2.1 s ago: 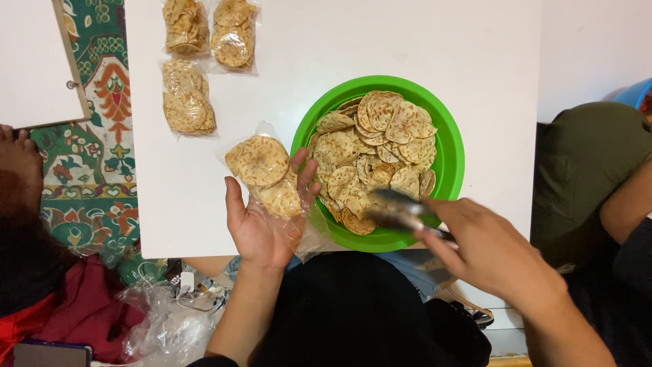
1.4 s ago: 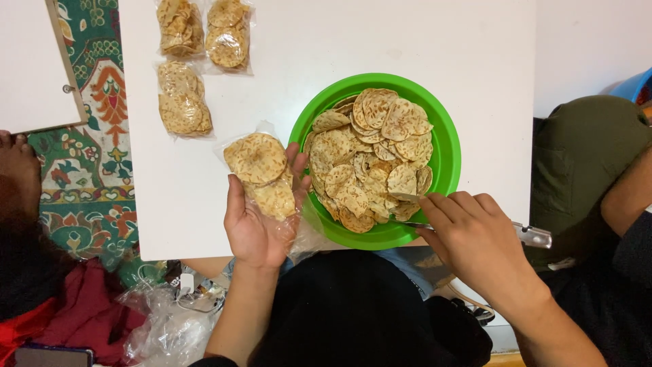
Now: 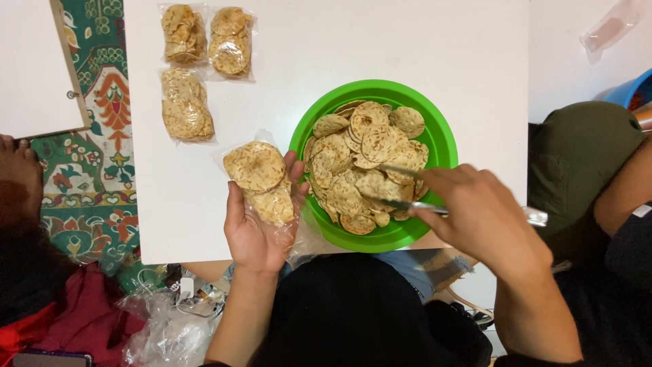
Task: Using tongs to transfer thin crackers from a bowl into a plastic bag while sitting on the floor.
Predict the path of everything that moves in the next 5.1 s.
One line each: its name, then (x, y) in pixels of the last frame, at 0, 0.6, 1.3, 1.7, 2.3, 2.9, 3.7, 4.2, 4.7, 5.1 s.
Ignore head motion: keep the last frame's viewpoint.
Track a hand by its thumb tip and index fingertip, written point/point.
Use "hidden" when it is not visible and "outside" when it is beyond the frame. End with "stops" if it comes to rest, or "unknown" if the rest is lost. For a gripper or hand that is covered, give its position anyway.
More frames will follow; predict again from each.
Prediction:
clear plastic bag of crackers: (264, 187) (268, 189) (265, 189) (266, 188) (267, 189) (268, 189) (250, 178) (258, 177) (270, 179) (282, 181)
metal tongs: (448, 199) (434, 143) (424, 186) (427, 177) (424, 178) (428, 185) (426, 264) (391, 270) (389, 293) (399, 299)
round golden cracker: hidden hidden (366, 131) (366, 131) (364, 126) (370, 134) (339, 235) (319, 223) (312, 226) (311, 226)
left hand: (232, 181)/(266, 150) (236, 183)/(270, 153) (231, 184)/(263, 151) (233, 184)/(267, 151) (233, 184)/(269, 151) (234, 183)/(269, 150) (204, 187)/(241, 143) (214, 185)/(248, 142) (233, 182)/(268, 142) (245, 179)/(280, 143)
right hand: (414, 215)/(419, 180) (420, 152)/(421, 140) (400, 193)/(405, 176) (419, 166)/(422, 190) (412, 178)/(416, 177) (422, 187)/(427, 183) (417, 266)/(409, 265) (382, 271)/(377, 271) (368, 283)/(365, 287) (370, 280)/(369, 288)

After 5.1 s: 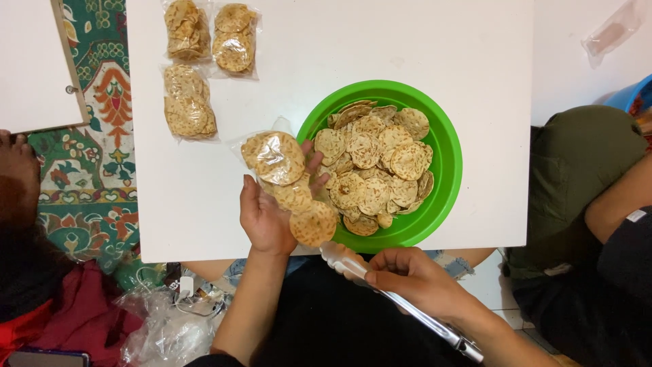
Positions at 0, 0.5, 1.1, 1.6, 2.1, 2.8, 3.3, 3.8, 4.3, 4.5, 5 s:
clear plastic bag of crackers: (285, 177) (308, 183) (298, 181) (278, 180) (252, 186) (257, 189) (256, 189) (257, 190) (255, 188) (251, 182) (270, 171)
metal tongs: (400, 299) (393, 292) (386, 296) (397, 309) (440, 207) (430, 148) (432, 164) (412, 140) (426, 149) (437, 179) (420, 242)
round golden cracker: (313, 223) (315, 204) (310, 202) (293, 201) (267, 206) (272, 210) (272, 210) (274, 211) (271, 209) (267, 202) hidden
thin speckled cracker: hidden hidden hidden hidden hidden hidden hidden hidden (340, 130) (338, 150) (322, 235)
left hand: (248, 175)/(284, 139) (267, 177)/(311, 145) (261, 172)/(302, 140) (241, 170)/(274, 134) (212, 181)/(246, 143) (218, 183)/(250, 146) (218, 184)/(250, 146) (220, 184)/(251, 148) (214, 182)/(247, 147) (208, 177)/(246, 143) (234, 163)/(268, 134)
right hand: (371, 279)/(370, 287) (366, 266)/(362, 270) (358, 271)/(356, 272) (371, 297)/(370, 294) (428, 211)/(431, 189) (396, 160)/(397, 153) (400, 168)/(407, 148) (382, 145)/(375, 126) (393, 144)/(389, 131) (416, 174)/(410, 163) (397, 256)/(395, 249)

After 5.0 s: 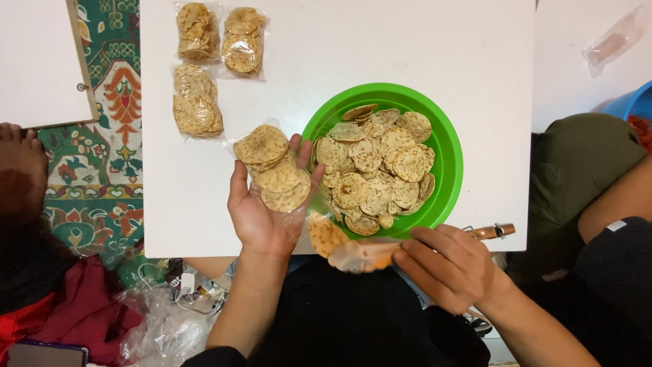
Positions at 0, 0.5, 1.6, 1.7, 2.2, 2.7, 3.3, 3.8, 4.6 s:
clear plastic bag of crackers: (275, 171) (277, 170) (271, 168) (267, 166) (273, 165) (271, 164) (276, 163) (282, 162) (290, 164)
metal tongs: (423, 244) (412, 241) (420, 230) (421, 231) (418, 226) (400, 223) (392, 215) (399, 223) (414, 244)
thin speckled cracker: (326, 236) (330, 223) (318, 213) (318, 213) (320, 188) (312, 176) (309, 168) (309, 162) (315, 171)
left hand: (241, 163)/(274, 134) (241, 162)/(276, 131) (234, 166)/(265, 134) (231, 166)/(260, 131) (221, 168)/(264, 126) (212, 175)/(257, 124) (227, 169)/(268, 122) (238, 163)/(278, 124) (247, 160)/(293, 126)
right hand: (400, 257)/(398, 250) (390, 253)/(388, 246) (397, 234)/(399, 232) (397, 231)/(400, 233) (399, 215)/(397, 217) (383, 221)/(387, 212) (378, 210)/(377, 208) (378, 221)/(385, 205) (396, 244)/(406, 232)

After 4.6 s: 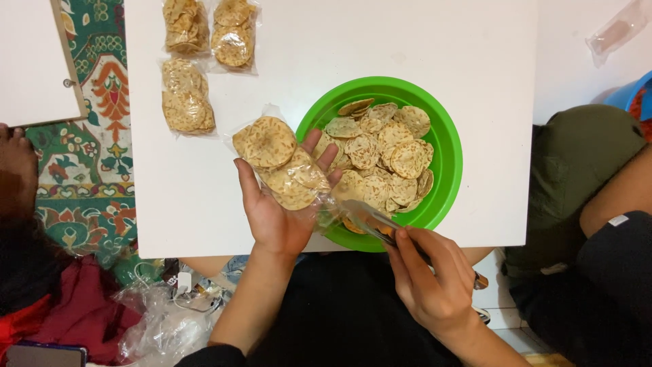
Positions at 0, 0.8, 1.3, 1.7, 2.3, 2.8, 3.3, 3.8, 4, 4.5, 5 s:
clear plastic bag of crackers: (283, 164) (288, 167) (250, 173) (254, 174) (254, 175) (255, 179) (254, 180) (254, 166) (257, 159) (285, 162) (297, 168)
metal tongs: (410, 243) (403, 236) (462, 221) (449, 178) (417, 179) (416, 155) (413, 148) (429, 213) (426, 266) (387, 257) (368, 252)
small thin cracker: hidden hidden hidden hidden hidden hidden hidden (360, 160) (344, 219) (318, 206) (312, 197)
left hand: (238, 161)/(285, 125) (248, 163)/(293, 129) (208, 173)/(251, 138) (212, 175)/(251, 139) (212, 175)/(252, 140) (215, 177)/(254, 143) (214, 178)/(253, 143) (209, 166)/(255, 132) (218, 160)/(260, 126) (247, 159)/(293, 126) (262, 164)/(304, 131)
right hand: (392, 243)/(401, 231) (385, 240)/(393, 223) (473, 236)/(465, 204) (477, 174)/(426, 152) (430, 164)/(391, 172) (415, 133)/(395, 159) (405, 130)/(389, 154) (429, 198)/(421, 229) (429, 257)/(407, 272) (389, 258)/(375, 269) (375, 259)/(372, 280)

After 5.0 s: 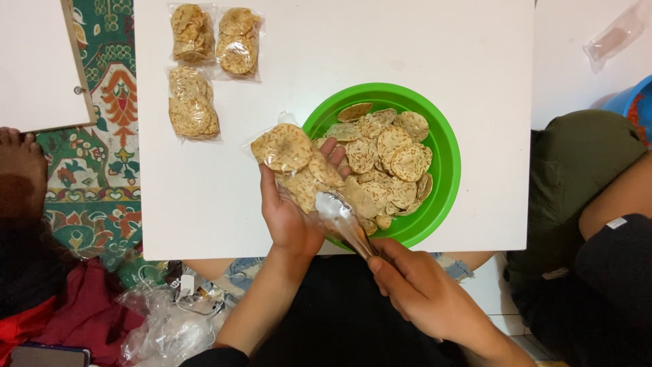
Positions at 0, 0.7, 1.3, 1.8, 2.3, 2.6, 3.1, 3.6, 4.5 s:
clear plastic bag of crackers: (300, 169) (265, 163) (253, 170) (257, 171) (260, 170) (262, 173) (261, 171) (263, 173) (267, 173)
metal tongs: (369, 253) (411, 261) (416, 198) (402, 205) (446, 167) (412, 166) (426, 199) (402, 165) (443, 234)
pale round cracker: (343, 133) (343, 133) (343, 133) (337, 142) (337, 167) stops
left hand: (265, 165)/(307, 133) (229, 161)/(264, 125) (215, 170)/(250, 136) (219, 171)/(253, 136) (222, 170)/(259, 136) (219, 172)/(261, 140) (218, 171)/(261, 137) (221, 174)/(263, 140) (229, 172)/(266, 139)
right hand: (376, 260)/(373, 280) (413, 248)/(410, 281) (414, 179)/(390, 198) (394, 188)/(389, 212) (449, 143)/(412, 160) (412, 145)/(389, 152) (430, 171)/(392, 188) (405, 141)/(372, 160) (440, 231)/(442, 226)

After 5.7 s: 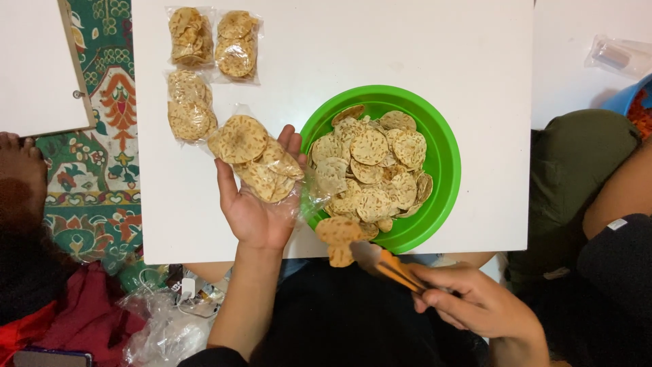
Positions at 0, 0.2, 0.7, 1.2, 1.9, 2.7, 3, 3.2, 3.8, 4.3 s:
clear plastic bag of crackers: (259, 160) (267, 162) (284, 169) (298, 177) (308, 180) (292, 171) (303, 176) (295, 177) (295, 172) (302, 170)
metal tongs: (420, 285) (407, 275) (397, 275) (387, 270) (370, 261) (364, 265) (358, 258) (358, 260) (358, 253) (360, 252)
pair of overlapping crackers: (339, 238) (328, 224) (317, 225) (311, 219) (313, 210) hidden hidden hidden hidden hidden
left hand: (219, 161)/(259, 127) (229, 162)/(275, 130) (245, 160)/(292, 131) (263, 166)/(308, 136) (266, 167)/(310, 134) (307, 192)/(284, 134) (301, 186)/(295, 136) (313, 194)/(294, 138) (315, 186)/(307, 142) (302, 182)/(312, 140)
right hand: (429, 296)/(402, 271) (412, 286)/(390, 263) (399, 286)/(381, 262) (387, 285)/(376, 255) (376, 277)/(363, 245) (364, 275)/(354, 248) (360, 277)/(357, 243) (362, 275)/(354, 245) (361, 268)/(354, 236) (368, 261)/(350, 239)

